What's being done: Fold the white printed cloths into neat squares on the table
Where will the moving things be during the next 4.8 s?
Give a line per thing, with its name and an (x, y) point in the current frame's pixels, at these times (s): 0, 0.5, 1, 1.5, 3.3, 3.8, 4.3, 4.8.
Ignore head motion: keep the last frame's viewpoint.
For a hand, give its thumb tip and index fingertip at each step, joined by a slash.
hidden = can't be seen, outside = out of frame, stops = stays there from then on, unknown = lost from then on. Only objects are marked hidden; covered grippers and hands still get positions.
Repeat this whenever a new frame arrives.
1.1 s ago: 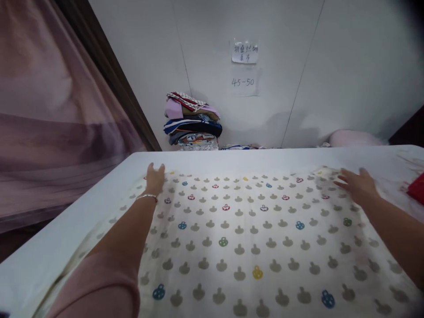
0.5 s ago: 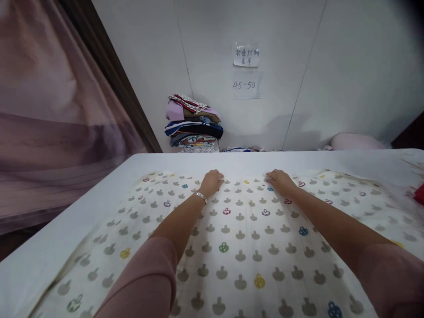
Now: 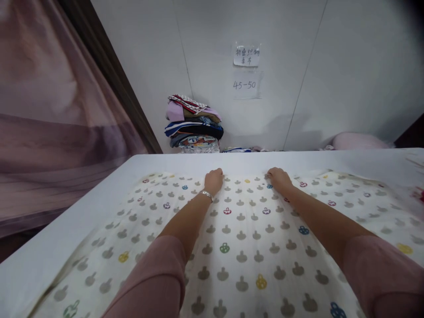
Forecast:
white mushroom-print cloth: (244, 240) (243, 239) (243, 238) (244, 238) (187, 316) outside outside outside
left hand: (221, 176)/(222, 177) (221, 177)/(222, 177) (230, 178)/(228, 175) (233, 175)/(231, 175) (130, 282)/(130, 281) outside outside outside
right hand: (269, 175)/(268, 177) (268, 175)/(267, 176) (268, 173)/(266, 173) (262, 172)/(262, 175) outside outside outside outside

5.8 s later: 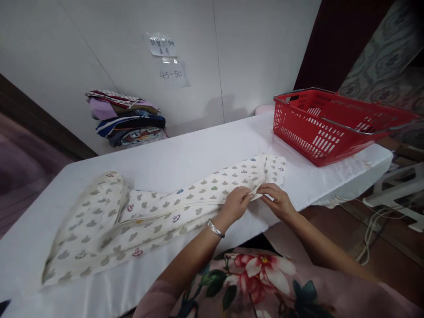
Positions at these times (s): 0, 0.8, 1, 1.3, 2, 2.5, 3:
white mushroom-print cloth: (166, 214) (164, 216) (165, 215) (168, 213) (200, 202) (197, 206) (195, 206)
left hand: (253, 195)/(254, 198) (256, 203)/(256, 192) (252, 196)/(255, 192) (254, 197)/(258, 192) (201, 204)/(201, 197) (191, 206)/(195, 203) (193, 214)/(196, 206)
right hand: (262, 196)/(257, 194) (261, 192)/(257, 186) (259, 193)/(253, 185) (261, 195)/(253, 188) (265, 186)/(261, 181) stops

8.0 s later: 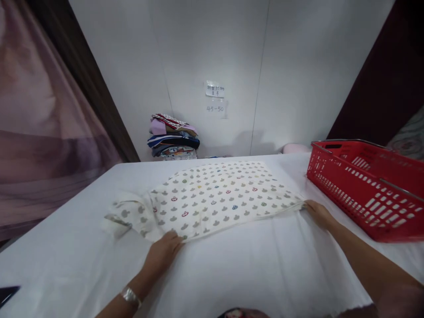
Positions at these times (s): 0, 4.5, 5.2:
white mushroom-print cloth: (212, 196) (204, 230) (183, 252)
left hand: (182, 240)/(180, 246) (69, 312)/(42, 315) outside/(85, 304)
right hand: (304, 202)/(302, 206) (226, 206)/(229, 204) (93, 295)/(96, 294)

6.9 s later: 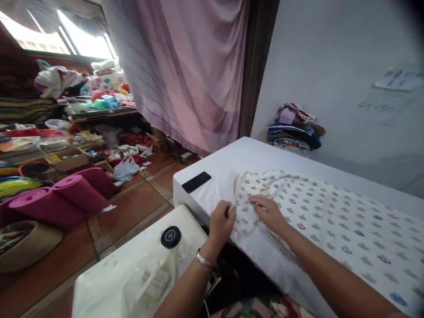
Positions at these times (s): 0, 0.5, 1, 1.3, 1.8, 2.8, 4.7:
white mushroom-print cloth: (328, 221) (349, 229) (351, 224) (351, 220) (354, 245) (368, 250) (256, 186)
left hand: (236, 212)/(235, 213) (272, 280)/(275, 278) (280, 284)/(280, 280) (282, 286)/(279, 282) (261, 263)/(262, 268) (226, 197)/(221, 193) (213, 171)/(213, 172)
right hand: (255, 204)/(248, 201) (273, 184)/(269, 184) (251, 183)/(255, 185) (256, 191)/(256, 189) (345, 202)/(341, 206) (368, 197)/(381, 197) (250, 136)/(251, 133)

